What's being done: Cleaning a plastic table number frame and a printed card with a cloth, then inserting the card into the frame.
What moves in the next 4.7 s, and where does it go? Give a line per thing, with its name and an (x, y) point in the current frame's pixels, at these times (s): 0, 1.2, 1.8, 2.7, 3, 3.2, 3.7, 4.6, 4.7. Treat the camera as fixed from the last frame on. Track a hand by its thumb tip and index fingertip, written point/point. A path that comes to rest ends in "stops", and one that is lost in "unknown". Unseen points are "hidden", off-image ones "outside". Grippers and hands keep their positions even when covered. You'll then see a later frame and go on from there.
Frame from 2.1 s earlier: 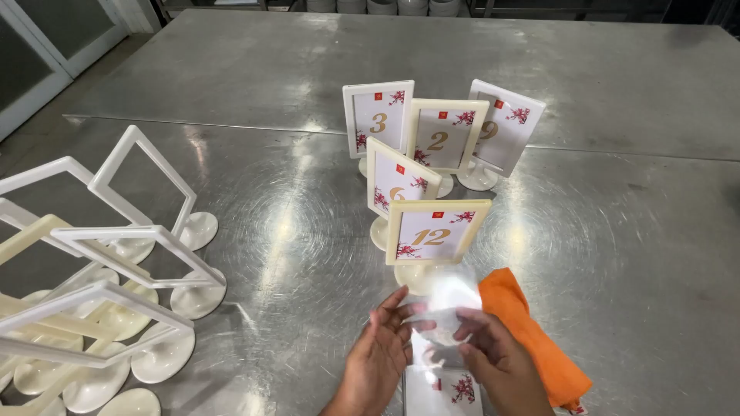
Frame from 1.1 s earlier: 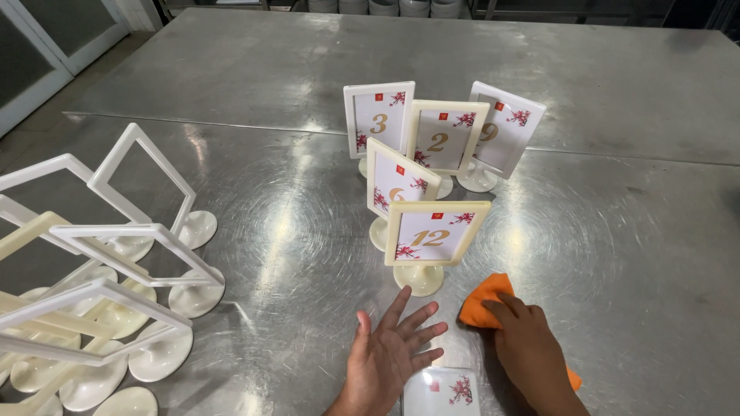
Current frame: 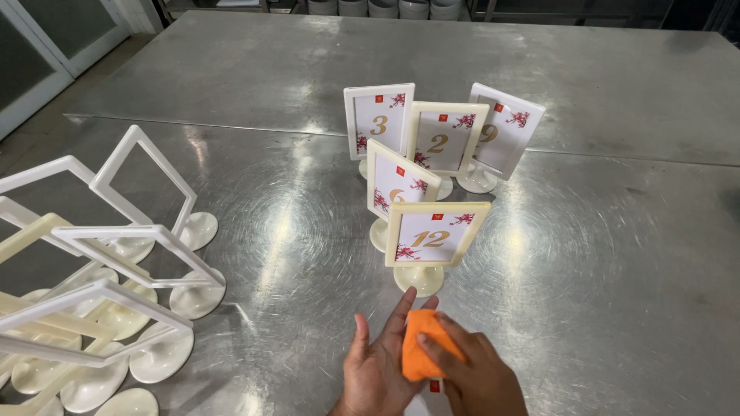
orange cloth: (424, 344) (430, 356) (441, 331) (394, 374) (423, 341) (392, 373) (398, 371) (404, 370) (423, 347)
clear plastic sheet: (393, 347) hidden hidden (400, 335) (393, 347) (386, 333) (389, 331) hidden hidden
left hand: (352, 314)/(417, 294) (402, 347)/(439, 330) (387, 337)/(434, 324) (351, 315)/(417, 294) (363, 315)/(422, 295) (339, 307)/(396, 284) (336, 311)/(405, 289) (366, 319)/(439, 314) (372, 321)/(442, 314)
right hand: (442, 371)/(424, 337) (441, 379)/(426, 348) (461, 369)/(439, 330) (408, 411)/(388, 392) (450, 379)/(422, 346) outside/(389, 396) (415, 406)/(396, 385) (418, 397)/(402, 374) (447, 375)/(424, 348)

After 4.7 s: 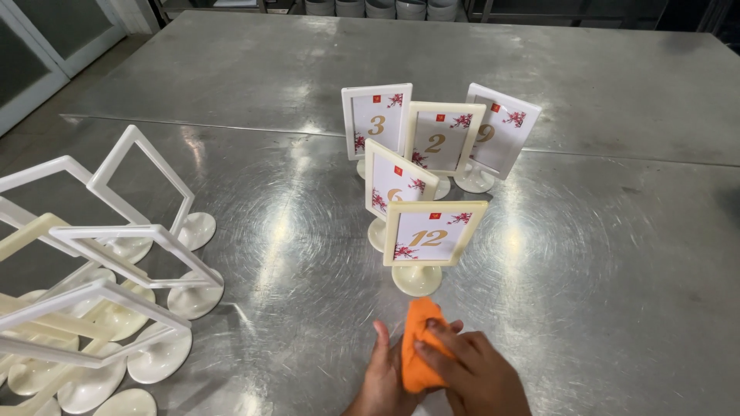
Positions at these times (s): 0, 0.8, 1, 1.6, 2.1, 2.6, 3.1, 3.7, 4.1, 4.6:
orange cloth: (422, 344) (415, 352) (412, 350) (478, 310) (529, 345) stops
clear plastic sheet: hidden hidden (391, 346) (384, 336) (449, 343) (496, 337) (517, 339) (508, 334) (501, 330) (491, 324)
cream frame stand with number 12 card: (432, 236) (432, 236) (432, 236) (432, 236) (432, 236) (432, 236) (432, 236) (432, 236) (444, 285) (453, 315)
left hand: (371, 320)/(440, 313) (376, 318)/(434, 311) (365, 311)/(419, 296) (381, 321)/(394, 285) (433, 357)/(444, 338) (437, 357)/(438, 366) (431, 346)/(436, 341) (402, 294)/(372, 253) (394, 297)/(398, 282) (395, 311)/(398, 294)
right hand: (446, 373)/(423, 347) (440, 388)/(419, 352) (441, 382)/(415, 351) (495, 348)/(475, 308) (468, 346)/(460, 321) (516, 316)/(506, 307) (532, 316)/(526, 301) (465, 278)/(473, 232) (471, 302)/(472, 281) (480, 320)/(476, 314)

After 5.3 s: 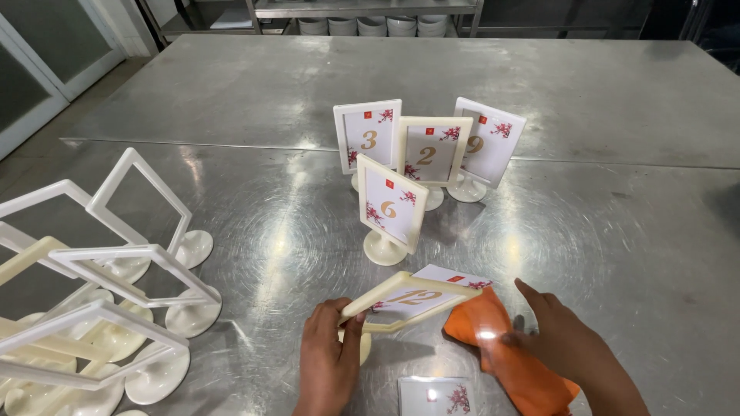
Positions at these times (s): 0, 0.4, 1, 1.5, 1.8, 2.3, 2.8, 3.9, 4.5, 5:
clear plastic sheet: (503, 337) (543, 298) (538, 296) (546, 308) (538, 298) (545, 299) (509, 306) (473, 320) hidden hidden
cream frame stand with number 12 card: (407, 302) (399, 297) (418, 311) (425, 319) (424, 319) (424, 319) (427, 320) (435, 327) (424, 316) (422, 313)
left hand: (359, 315)/(353, 307) (353, 313)/(348, 305) (373, 325)/(368, 315) (380, 330)/(375, 321) (378, 329)/(373, 323) (377, 329)/(372, 322) (378, 330)/(373, 323) (398, 343)/(394, 320) (387, 322)/(395, 317) (388, 323)/(392, 309)
right hand: (508, 341)/(524, 285) (536, 304)/(528, 287) (580, 305)/(601, 310) (559, 313)/(576, 307) (531, 308)/(535, 295) (533, 315)/(558, 279) (518, 315)/(517, 302) (523, 321)/(519, 306) (449, 327)/(443, 313) (449, 331)/(460, 291)

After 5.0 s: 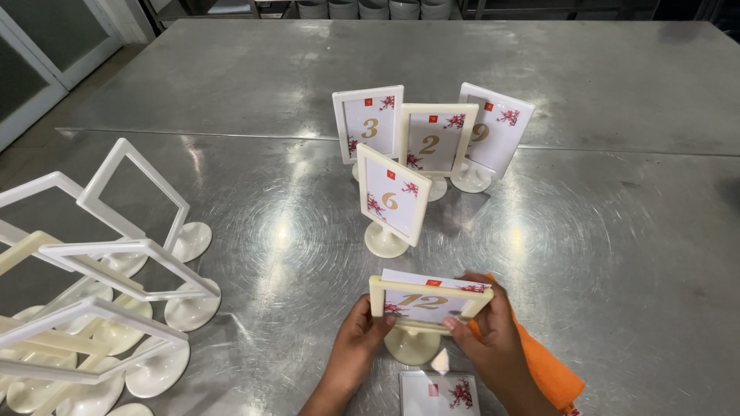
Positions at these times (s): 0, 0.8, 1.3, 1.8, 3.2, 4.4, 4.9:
orange cloth: (541, 361) (541, 361) (541, 361) (541, 361) (541, 361) (520, 337) (519, 341)
cream frame stand with number 12 card: (425, 305) (425, 307) (429, 310) (426, 310) (424, 245) (419, 222) (419, 222)
empty cream frame stand: hidden hidden hidden hidden hidden outside (310, 345)
left hand: (391, 314)/(394, 300) (394, 313)/(404, 302) (396, 317)/(404, 308) (391, 320)/(396, 304) (402, 310)/(378, 262) (137, 384)/(106, 394) (372, 382)/(370, 374)
right hand: (453, 323)/(465, 282) (482, 298)/(459, 280) (454, 311)/(451, 295) (465, 321)/(484, 284) (446, 267)/(453, 263) (512, 376)/(508, 333) (496, 376)/(500, 329)

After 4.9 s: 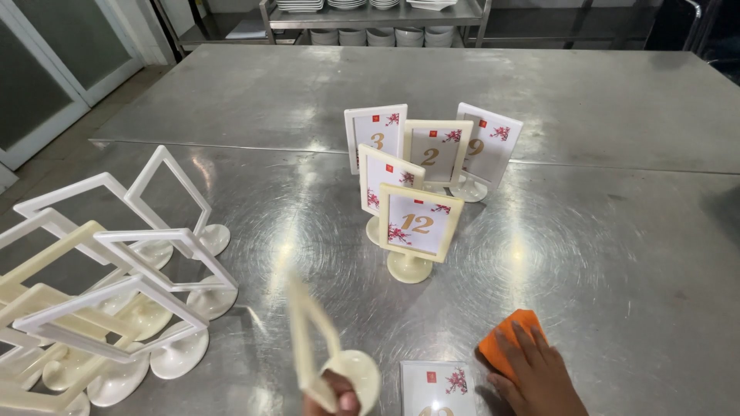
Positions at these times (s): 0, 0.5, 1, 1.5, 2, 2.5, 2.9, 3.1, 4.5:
orange cloth: (511, 341) (537, 360) (510, 343) (429, 384) (446, 359) (443, 352) (421, 367) (439, 345) (421, 352)
empty cream frame stand: (314, 341) (410, 298) (389, 293) (397, 293) (397, 297) (388, 294) (387, 297) (384, 297) (397, 297)
left hand: (372, 377)/(371, 371) (352, 309)/(412, 275) (335, 303)/(409, 275) (355, 306)/(412, 276) (354, 309)/(413, 280) (347, 302)/(404, 277) (340, 302)/(405, 281) (341, 300)/(407, 283) (348, 305)/(412, 281)
right hand: (491, 377)/(495, 331) (463, 355)/(460, 321) (496, 372)/(516, 334) (453, 401)/(438, 377) (472, 369)/(453, 339) (461, 371)/(445, 348) (434, 383)/(423, 362) (458, 370)/(446, 335) (432, 381)/(421, 356)

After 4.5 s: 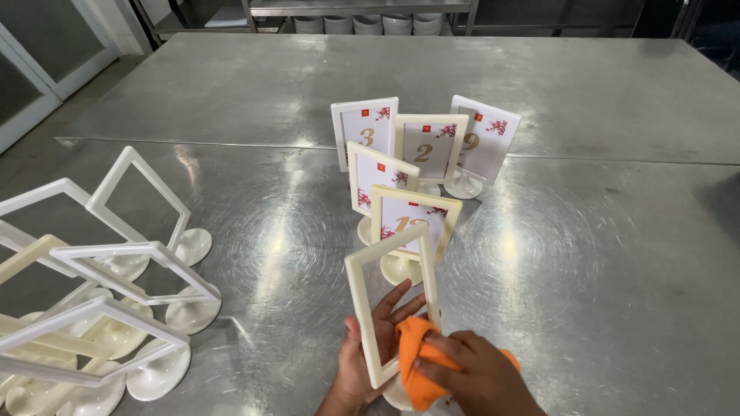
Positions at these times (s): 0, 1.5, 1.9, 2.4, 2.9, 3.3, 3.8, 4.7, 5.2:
orange cloth: (421, 361) (435, 344) (434, 351) (437, 312) (415, 343) (468, 292) (475, 297) (384, 361) (426, 360)
empty cream frame stand: (394, 303) (391, 302) (396, 305) (438, 317) (448, 305) (427, 329) (422, 326) (408, 295) (394, 301)
left hand: (343, 314)/(409, 284) (335, 301)/(410, 284) (346, 307)/(412, 287) (400, 342)/(436, 308) (404, 335)/(426, 309) (379, 343)/(428, 308) (376, 335)/(428, 311) (355, 318)/(409, 290) (347, 317)/(403, 280)
right hand: (432, 388)/(420, 363) (458, 371)/(434, 338) (457, 374)/(432, 339) (451, 339)/(444, 303) (431, 363)/(418, 332) (479, 321)/(474, 280) (487, 329)/(481, 275) (395, 384)/(382, 353) (448, 384)/(426, 356)

